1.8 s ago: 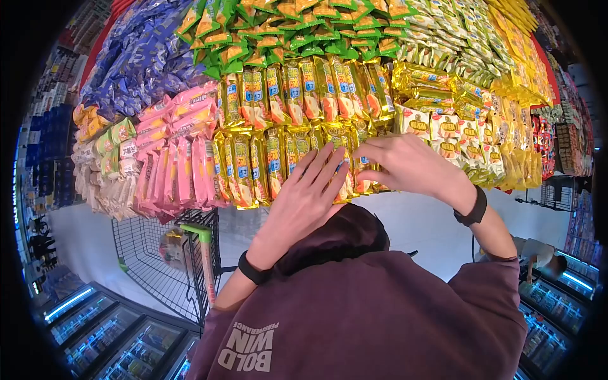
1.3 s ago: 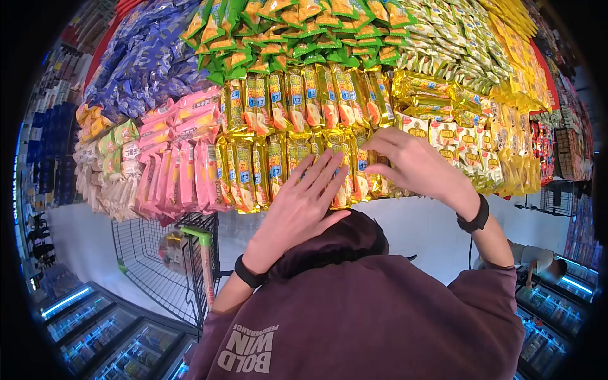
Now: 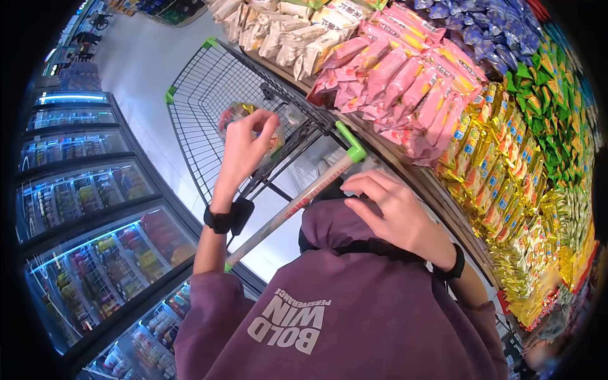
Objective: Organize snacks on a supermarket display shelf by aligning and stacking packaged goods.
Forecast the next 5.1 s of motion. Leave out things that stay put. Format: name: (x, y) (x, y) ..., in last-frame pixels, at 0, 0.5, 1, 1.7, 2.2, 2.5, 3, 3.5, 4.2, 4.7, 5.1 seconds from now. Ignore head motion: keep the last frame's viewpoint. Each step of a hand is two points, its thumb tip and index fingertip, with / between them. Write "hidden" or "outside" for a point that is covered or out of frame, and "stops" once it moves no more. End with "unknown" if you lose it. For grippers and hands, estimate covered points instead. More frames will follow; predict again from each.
long gold snack bar with blue label: hidden hidden hidden (253, 137) (264, 131) (350, 124) (507, 193) (525, 216) (532, 220) (515, 216) (522, 222)
left hand: (274, 119)/(276, 122) (261, 148)/(262, 146) (289, 142)/(286, 141) (252, 142)/(256, 143) (256, 151)/(269, 140) (318, 113)/(330, 112) (495, 168)/(495, 160) (515, 191)/(512, 185) (522, 212)/(525, 199) (518, 204)/(524, 183) (502, 237)/(510, 215)
right hand: (352, 202)/(352, 189) (247, 120)/(248, 118) (251, 115)/(255, 115) (256, 133)/(262, 132) (261, 126)/(267, 113) (371, 127)/(376, 119) (505, 214)/(527, 199) (531, 233)/(538, 216) (539, 230)/(542, 212) (505, 239)/(517, 220) (531, 228)/(529, 235)

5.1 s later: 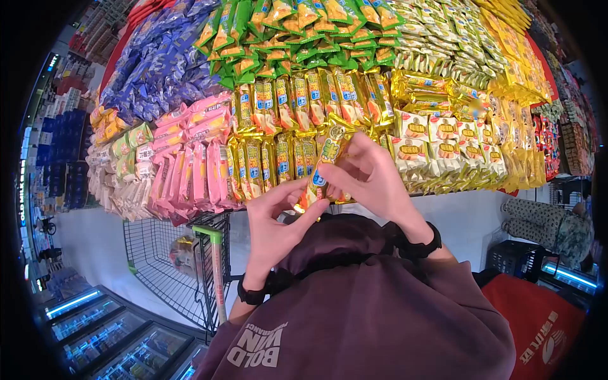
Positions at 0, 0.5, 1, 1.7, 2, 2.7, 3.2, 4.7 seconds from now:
long gold snack bar with blue label: (322, 171) (326, 174) (310, 170) (303, 165) (314, 167) (316, 169) (318, 170) (332, 162)
left hand: (320, 206)/(308, 179) (330, 213)/(315, 185) (314, 215)/(293, 180) (303, 207)/(297, 178) (304, 202)/(296, 177) (312, 203)/(306, 180) (315, 206)/(305, 182) (337, 204)/(326, 169)
right hand: (322, 170)/(349, 169) (329, 149)/(333, 137) (291, 143)/(301, 131) (288, 145)/(295, 125) (311, 182)/(313, 174) (319, 178)/(312, 165) (319, 163)/(310, 150) (357, 192)/(353, 152)

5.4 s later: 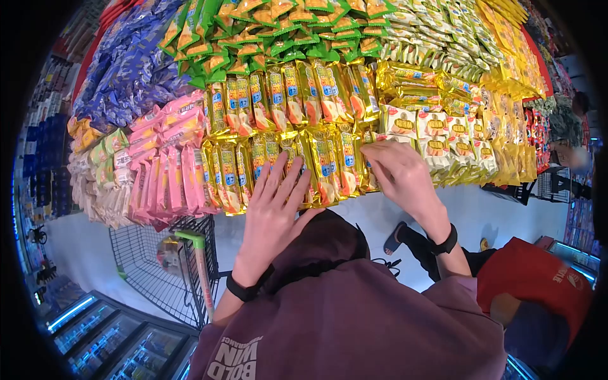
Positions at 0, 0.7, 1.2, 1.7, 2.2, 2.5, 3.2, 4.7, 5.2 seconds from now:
cream and green snack packet: hidden hidden hidden hidden hidden (205, 246) (190, 258) (261, 230) (257, 246)
left hand: (315, 209)/(308, 171) (274, 240)/(255, 224) (159, 263)/(159, 262) (187, 255)/(187, 253) (208, 252)/(206, 250) (208, 250)/(206, 249) (187, 254)/(186, 254) (217, 235)/(239, 232) (243, 253)/(212, 223)
right hand: (374, 164)/(370, 152) (273, 239)/(253, 225) (191, 275)/(183, 272) (174, 264)/(172, 263) (166, 253)/(168, 250) (169, 255)/(171, 251) (166, 261)/(165, 253) (281, 225)/(270, 229) (268, 272)/(263, 214)

